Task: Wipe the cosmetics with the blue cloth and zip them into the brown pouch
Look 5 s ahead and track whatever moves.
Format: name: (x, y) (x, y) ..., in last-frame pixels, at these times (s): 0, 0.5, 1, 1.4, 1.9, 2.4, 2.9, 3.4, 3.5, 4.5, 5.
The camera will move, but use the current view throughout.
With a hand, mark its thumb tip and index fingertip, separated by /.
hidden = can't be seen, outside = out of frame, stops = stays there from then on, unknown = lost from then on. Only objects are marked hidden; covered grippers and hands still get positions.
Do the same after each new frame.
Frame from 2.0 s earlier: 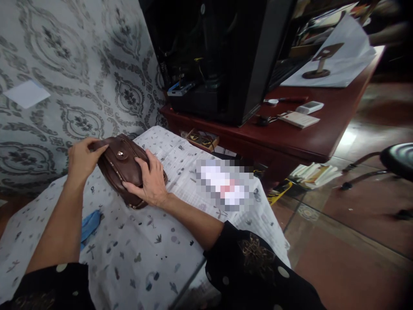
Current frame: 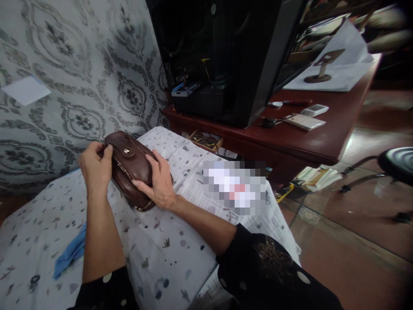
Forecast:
brown leather pouch: (133, 171) (137, 174) (138, 172) (135, 170) (139, 172) (141, 173) (142, 173) (141, 173) (141, 173) (138, 174) (137, 173)
left hand: (111, 147)/(111, 148) (130, 140)/(129, 137) (125, 129)/(125, 133) (124, 130)/(123, 134) (133, 137)/(129, 135) (135, 140)/(130, 136) (136, 140)/(131, 135) (135, 140)/(132, 133) (135, 139)/(132, 133) (144, 145)/(137, 139) unknown
right hand: (132, 181)/(145, 154) (134, 184)/(144, 157) (135, 183)/(141, 158) (130, 187)/(139, 160) (126, 189)/(140, 159) (127, 191)/(143, 154) (129, 191)/(141, 155) (132, 185)/(141, 160) stops

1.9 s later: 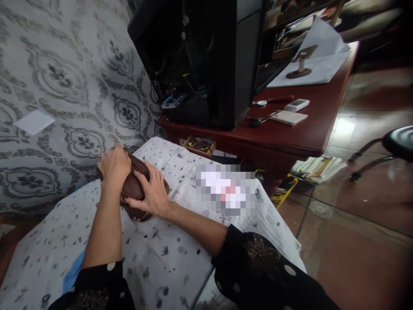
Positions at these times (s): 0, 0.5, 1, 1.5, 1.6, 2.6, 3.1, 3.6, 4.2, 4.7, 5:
left hand: (126, 152)/(123, 151) (128, 155)/(123, 152) (128, 155)/(124, 151) (128, 155)/(125, 149) (127, 155)/(125, 149) (136, 159)/(130, 153) unknown
right hand: (122, 202)/(133, 172) (123, 204)/(136, 167) (124, 203)/(134, 169) (128, 197)/(134, 173) (128, 197)/(134, 173) (128, 198)/(134, 174) (127, 197)/(133, 173) (126, 197)/(133, 174) (127, 196)/(134, 174) (131, 193)/(134, 173) (132, 192)/(133, 172)

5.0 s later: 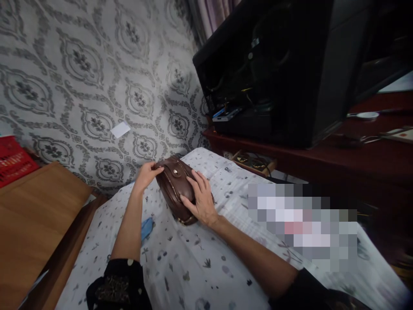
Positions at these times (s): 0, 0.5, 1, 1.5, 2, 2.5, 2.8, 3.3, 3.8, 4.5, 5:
left hand: (164, 168)/(160, 169) (164, 175)/(163, 170) (162, 170)/(160, 172) (163, 171)/(161, 176) (178, 162)/(176, 163) unknown
right hand: (182, 195)/(185, 178) (180, 196)/(186, 176) (181, 196)/(186, 175) (181, 196)/(186, 174) (180, 198)/(184, 177) (179, 197)/(185, 176) (182, 196)/(180, 179) (184, 196)/(178, 183) stops

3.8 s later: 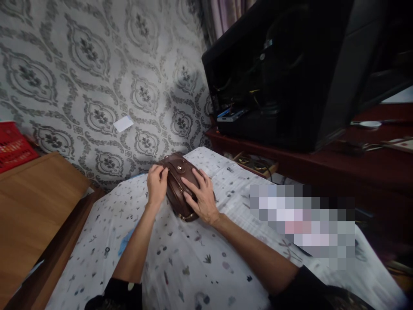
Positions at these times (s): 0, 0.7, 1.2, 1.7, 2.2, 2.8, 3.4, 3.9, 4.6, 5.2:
left hand: (166, 168)/(167, 175) (185, 159)/(181, 160) (190, 157)/(186, 159) (192, 162)/(188, 167) (176, 175)/(172, 164) (178, 177)/(174, 167) (184, 182)/(173, 167) (186, 180)/(175, 167) (180, 178)/(174, 167) (175, 181)/(173, 169)
right hand: (187, 191)/(181, 179) (183, 194)/(185, 179) (181, 195)/(184, 179) (180, 195)/(184, 179) (184, 193)/(186, 176) (197, 185)/(193, 170) (201, 174)/(198, 170) (201, 174)/(200, 166) (186, 186)/(181, 178) (184, 188)/(178, 180)

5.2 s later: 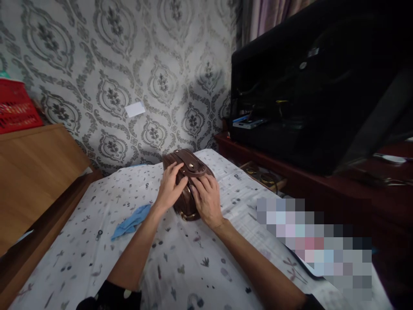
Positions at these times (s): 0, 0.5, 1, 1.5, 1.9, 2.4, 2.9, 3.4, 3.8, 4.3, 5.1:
left hand: (184, 177)/(184, 164) (179, 166)/(179, 173) (182, 169)/(181, 175) (195, 170)/(198, 161) (192, 172)/(198, 162) (194, 172)/(197, 161) (200, 177)/(195, 161) stops
right hand: (193, 186)/(188, 176) (192, 188)/(187, 175) (192, 188)/(186, 175) (209, 184)/(202, 173) (212, 175)/(207, 173) (208, 176)/(208, 172) (212, 175)/(206, 178) (202, 186)/(212, 172) (201, 187)/(213, 174) (213, 178)/(207, 184) (213, 170)/(205, 175)

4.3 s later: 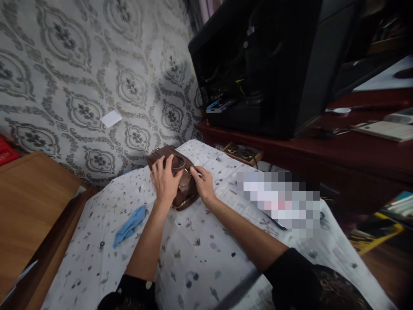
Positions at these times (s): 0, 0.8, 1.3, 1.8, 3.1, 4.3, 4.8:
left hand: (179, 168)/(172, 155) (178, 168)/(172, 155) (179, 167)/(172, 155) (182, 156)/(181, 152) (161, 161)/(158, 167) (162, 177)/(163, 168) (161, 172)/(165, 174)
right hand: (191, 167)/(189, 174) (188, 160)/(185, 166) (183, 191)/(179, 178) (181, 194)/(179, 179) (184, 193)/(176, 179) (181, 196)/(171, 182) (182, 195)/(171, 182)

